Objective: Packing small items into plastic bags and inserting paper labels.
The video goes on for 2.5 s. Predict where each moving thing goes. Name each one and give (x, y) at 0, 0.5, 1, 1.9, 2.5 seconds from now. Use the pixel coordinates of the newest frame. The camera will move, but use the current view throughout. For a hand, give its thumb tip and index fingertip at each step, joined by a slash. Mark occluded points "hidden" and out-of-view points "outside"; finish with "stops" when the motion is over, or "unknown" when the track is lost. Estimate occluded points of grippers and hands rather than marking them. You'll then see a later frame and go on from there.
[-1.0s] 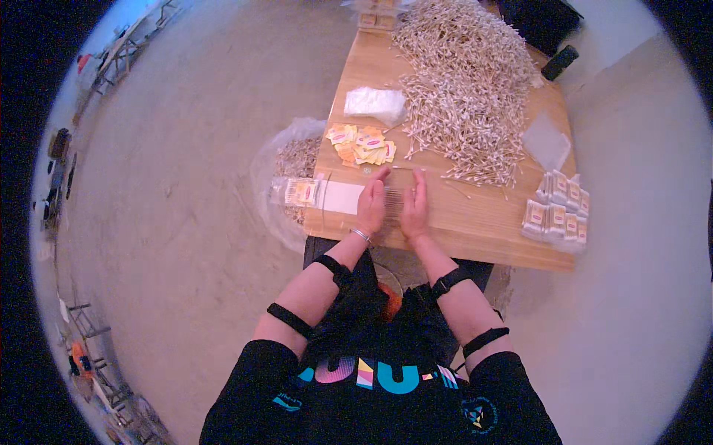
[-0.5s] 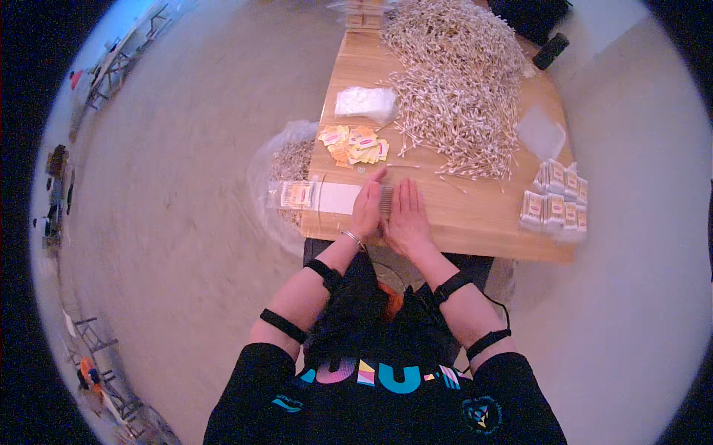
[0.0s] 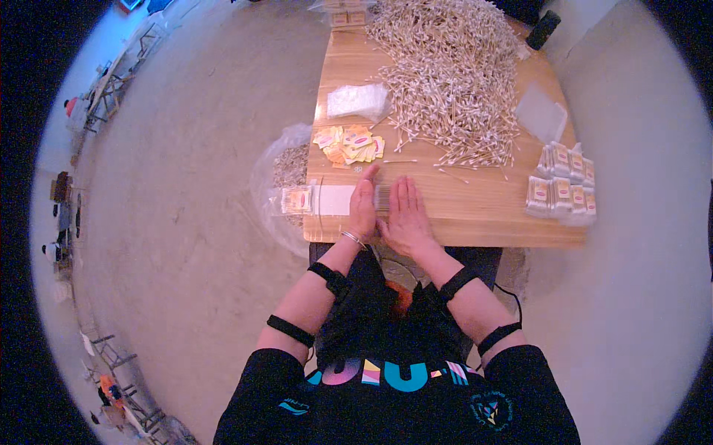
left hand: (364, 178)/(374, 167) (374, 181)/(377, 168) (387, 232)/(387, 207) (392, 232)/(385, 202) (395, 225)/(384, 197)

